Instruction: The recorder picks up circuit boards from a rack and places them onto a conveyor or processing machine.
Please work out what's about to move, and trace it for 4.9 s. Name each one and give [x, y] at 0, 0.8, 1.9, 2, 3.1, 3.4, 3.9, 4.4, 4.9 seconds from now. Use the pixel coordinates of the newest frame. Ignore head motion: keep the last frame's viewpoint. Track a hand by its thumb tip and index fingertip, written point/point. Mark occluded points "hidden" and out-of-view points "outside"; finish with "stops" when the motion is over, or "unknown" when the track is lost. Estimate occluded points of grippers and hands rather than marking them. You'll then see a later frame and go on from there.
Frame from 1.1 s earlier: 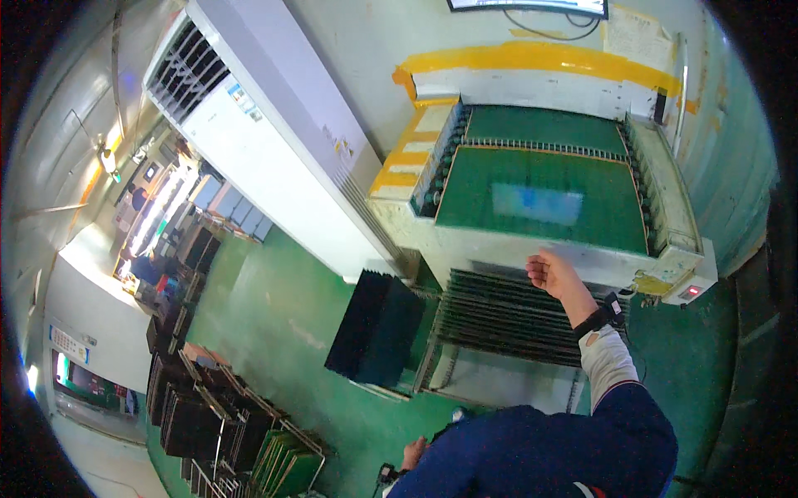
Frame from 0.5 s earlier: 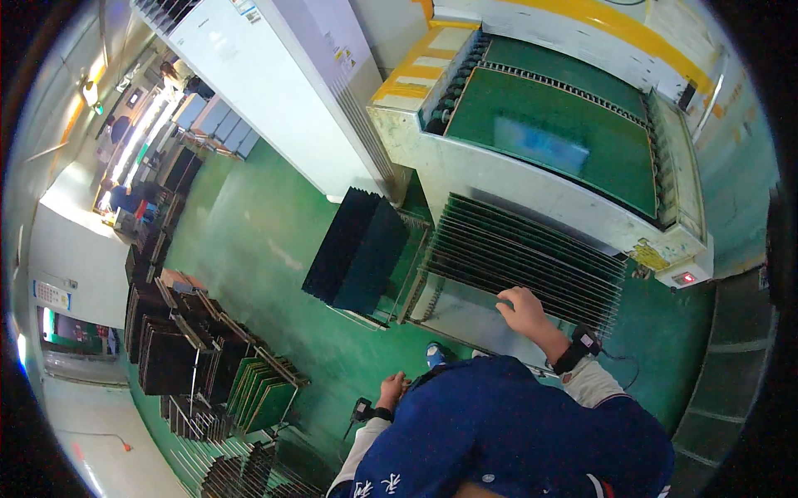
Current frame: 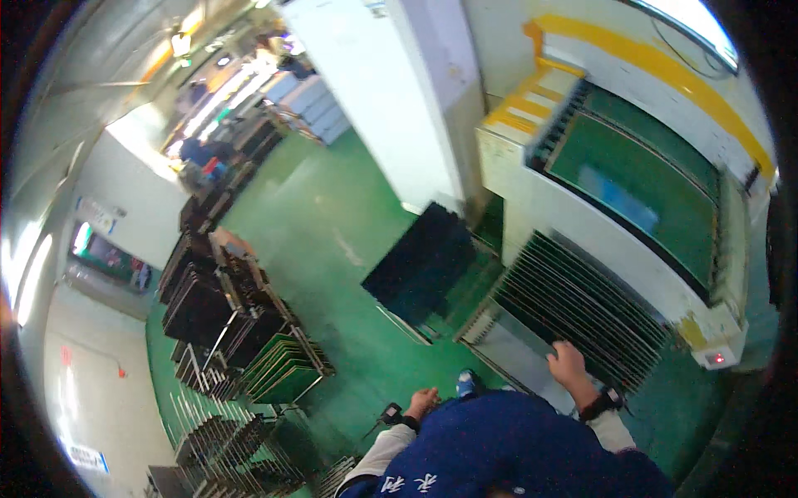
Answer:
green circuit board: [549, 345] [548, 337] [538, 332] [538, 331] [617, 258] [639, 231] [631, 228] [627, 218] [625, 215]
left hand: [435, 388]/[435, 395] [439, 388]/[439, 396] [443, 392]/[442, 400] [443, 392]/[443, 400] [455, 377]/[455, 386] [458, 373]/[456, 383] [451, 375]/[451, 383] stops
right hand: [550, 356]/[555, 347] [563, 350]/[570, 347] stops

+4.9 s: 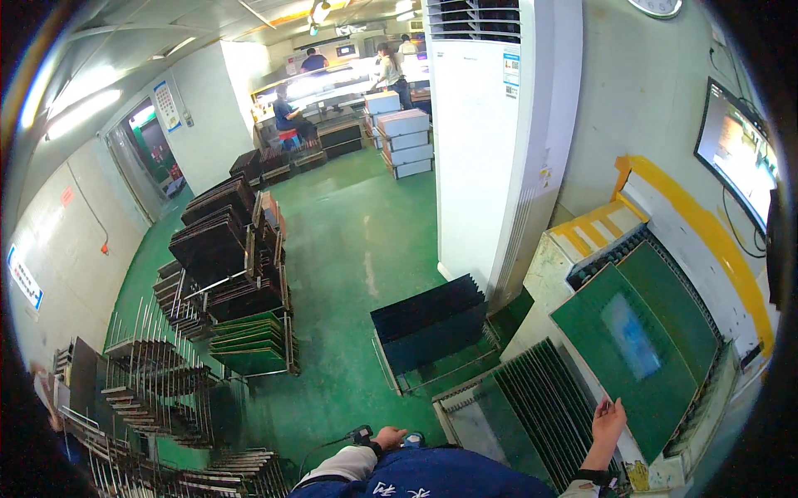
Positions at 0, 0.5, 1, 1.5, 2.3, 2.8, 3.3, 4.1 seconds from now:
green circuit board: [627, 352] [635, 354] [636, 351] [638, 350] [641, 356] [643, 356] stops
left hand: [406, 432]/[401, 438] [406, 431]/[402, 436] [399, 432]/[395, 435] [390, 430]/[384, 433] stops

